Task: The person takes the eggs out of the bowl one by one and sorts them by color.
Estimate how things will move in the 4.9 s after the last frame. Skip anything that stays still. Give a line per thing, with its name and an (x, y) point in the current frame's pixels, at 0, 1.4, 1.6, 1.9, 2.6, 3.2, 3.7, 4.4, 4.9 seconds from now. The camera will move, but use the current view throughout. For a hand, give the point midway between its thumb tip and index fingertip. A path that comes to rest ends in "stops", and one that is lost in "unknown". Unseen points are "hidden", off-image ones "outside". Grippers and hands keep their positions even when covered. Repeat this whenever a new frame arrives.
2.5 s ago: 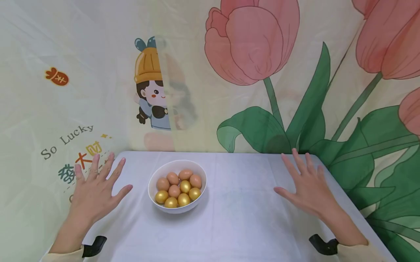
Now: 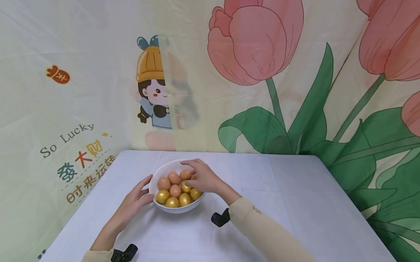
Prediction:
brown egg: (163, 183) (161, 184) (161, 184) (162, 183) (161, 183) (186, 171) (217, 166) (221, 181) (222, 182)
right hand: (181, 174) (162, 184) (160, 184) (160, 184) (157, 184) (183, 169) (213, 165) (219, 181) (219, 181)

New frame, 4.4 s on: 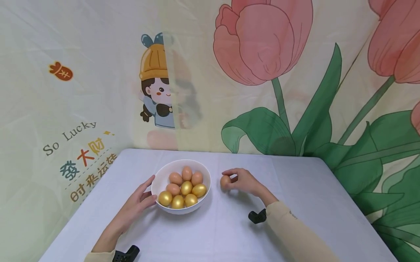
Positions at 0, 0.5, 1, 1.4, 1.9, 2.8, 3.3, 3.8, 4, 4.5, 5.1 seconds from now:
brown egg: (175, 178) (175, 178) (175, 178) (175, 178) (175, 178) (175, 178) (175, 178) (175, 178) (173, 177) (168, 177) (166, 176)
right hand: (222, 181) (222, 182) (222, 182) (223, 182) (225, 175) (195, 172) (181, 176) (175, 179) (172, 180) (164, 179) (161, 176)

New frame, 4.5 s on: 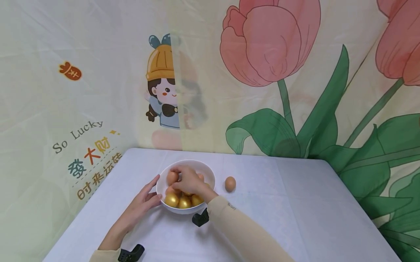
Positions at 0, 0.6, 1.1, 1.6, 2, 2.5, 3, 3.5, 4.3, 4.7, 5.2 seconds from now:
brown egg: (173, 177) (171, 176) (185, 172) (206, 168) (222, 166) (236, 171) (243, 178) (243, 183) stops
right hand: (169, 179) (166, 176) (180, 171) (201, 168) (217, 165) (233, 170) (240, 177) (240, 182) (238, 183) (238, 183) (239, 178)

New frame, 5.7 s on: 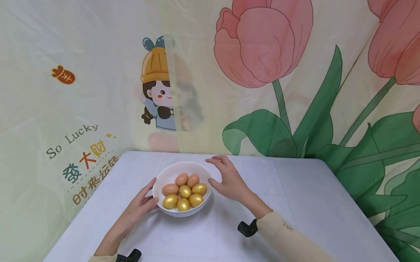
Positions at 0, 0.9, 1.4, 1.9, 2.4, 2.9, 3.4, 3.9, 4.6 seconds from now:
brown egg: (182, 180) (182, 179) (178, 178) (173, 177) (171, 178) (169, 178) (174, 176) (205, 169) (245, 174)
right hand: (206, 171) (177, 176) (175, 175) (169, 178) (167, 176) (166, 177) (170, 174) (202, 169) (243, 175)

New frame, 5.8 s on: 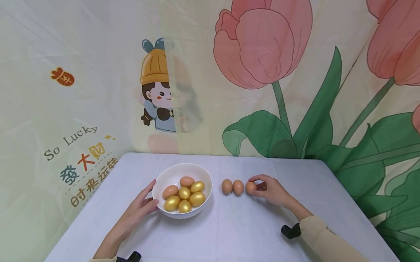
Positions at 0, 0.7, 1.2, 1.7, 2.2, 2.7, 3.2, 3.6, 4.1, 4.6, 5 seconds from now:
right hand: (249, 188) (248, 189) (248, 188) (248, 188) (234, 177) (193, 176) (182, 177) (183, 180) (182, 182) (176, 183) (175, 180)

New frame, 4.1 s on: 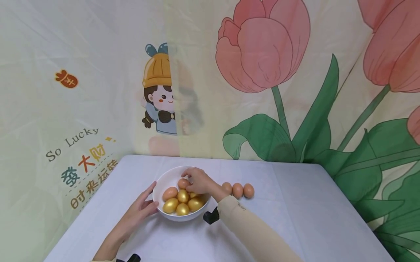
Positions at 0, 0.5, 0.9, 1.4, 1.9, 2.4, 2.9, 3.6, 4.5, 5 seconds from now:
brown egg: (184, 183) (180, 184) (179, 181) (184, 176) (196, 173) (217, 173) (248, 177) (260, 186) (260, 191) (260, 191)
right hand: (182, 184) (176, 185) (175, 182) (181, 176) (193, 172) (214, 172) (247, 176) (259, 185) (258, 189) (257, 189)

